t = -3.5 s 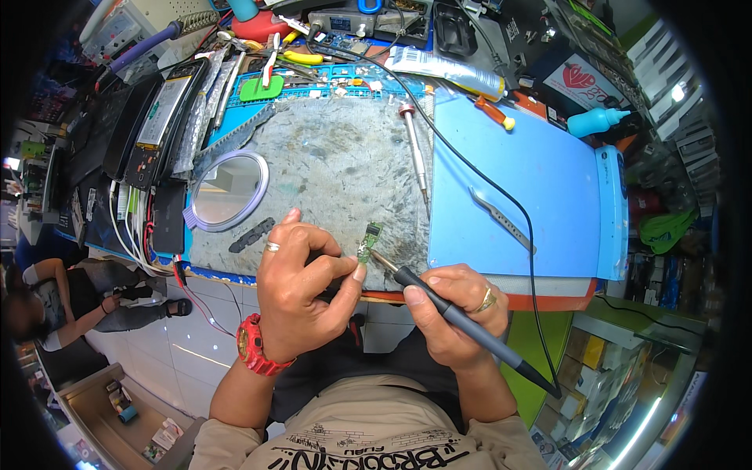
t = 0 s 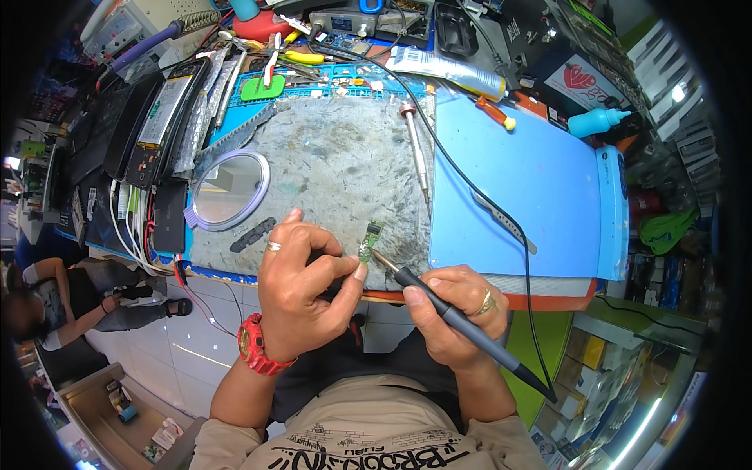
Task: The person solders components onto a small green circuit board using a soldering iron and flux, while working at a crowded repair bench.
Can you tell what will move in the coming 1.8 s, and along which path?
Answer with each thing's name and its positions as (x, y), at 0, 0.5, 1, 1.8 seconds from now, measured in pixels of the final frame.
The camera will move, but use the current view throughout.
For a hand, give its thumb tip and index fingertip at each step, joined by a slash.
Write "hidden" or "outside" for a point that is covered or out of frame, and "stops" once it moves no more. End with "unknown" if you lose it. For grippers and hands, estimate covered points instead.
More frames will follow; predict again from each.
grey soldering iron: (463, 323) (462, 323) (464, 325) (506, 297)
right hand: (401, 290)/(430, 290) (403, 289)/(433, 286) (425, 301)/(431, 301) (468, 265)/(468, 281)

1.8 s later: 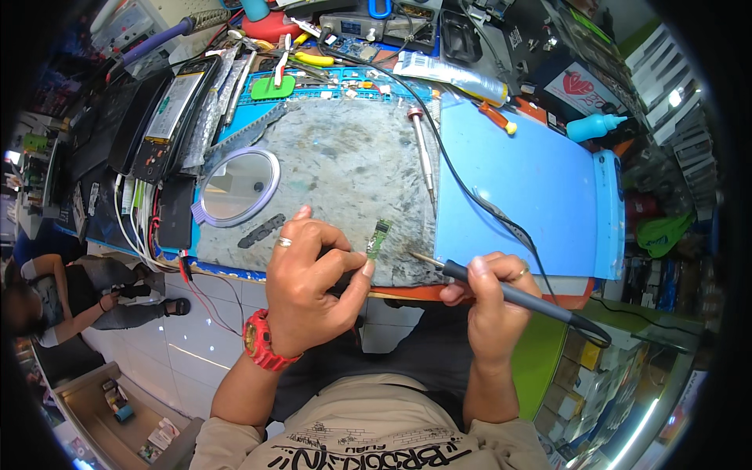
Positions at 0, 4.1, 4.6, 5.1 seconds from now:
grey soldering iron: (508, 294) (474, 310) stops
right hand: (471, 263)/(471, 278) (422, 280)/(432, 277) (416, 283)/(432, 279) (424, 282)/(435, 276)

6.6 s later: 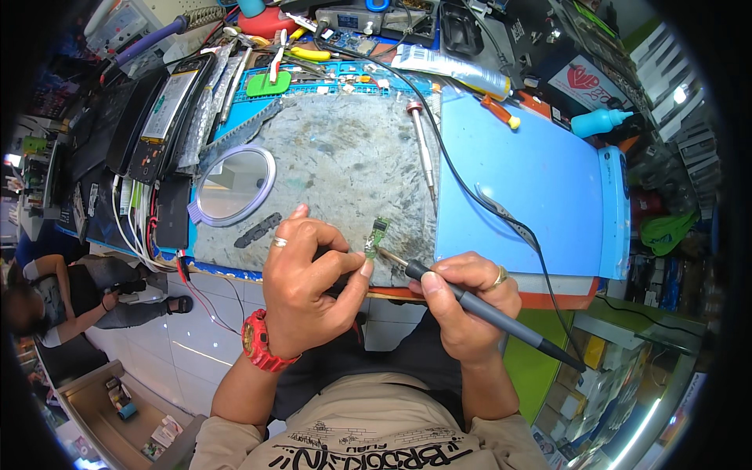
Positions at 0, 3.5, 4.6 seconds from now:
grey soldering iron: (481, 309) (481, 306) (483, 330)
right hand: (428, 278)/(438, 275) (426, 278)/(439, 275) (442, 306)/(449, 303)

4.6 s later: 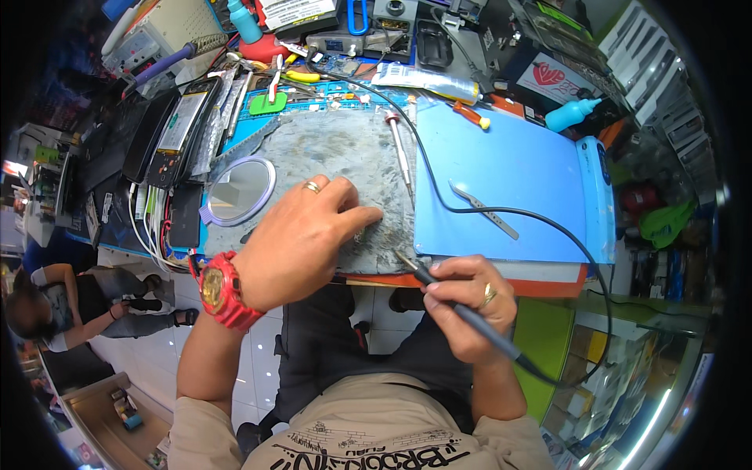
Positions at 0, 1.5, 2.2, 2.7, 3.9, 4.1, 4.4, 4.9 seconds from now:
grey soldering iron: (465, 314) (500, 272) (497, 276) (496, 277) (456, 305) stops
small green circuit board: (358, 233) (358, 243) (366, 246) stops
left hand: (338, 232)/(367, 213) (337, 257)/(334, 248) (349, 259)/(353, 246) (350, 262)/(354, 247) (351, 259)/(350, 252) stops
right hand: (426, 294)/(430, 289) (484, 267)/(486, 250) (479, 274)/(484, 255) (478, 275)/(481, 257) (403, 283)/(422, 273) stops

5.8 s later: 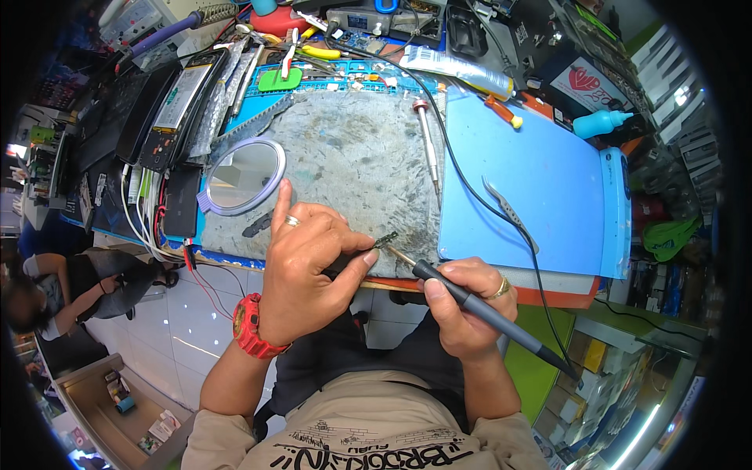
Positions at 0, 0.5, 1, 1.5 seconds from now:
grey soldering iron: (482, 310) (491, 304) (548, 266) outside
left hand: (365, 256)/(366, 250) (364, 255)/(365, 244) (355, 254)/(351, 233) (369, 260)/(369, 234)
right hand: (422, 284)/(445, 275) (440, 278)/(456, 269) (508, 234)/(514, 216) outside

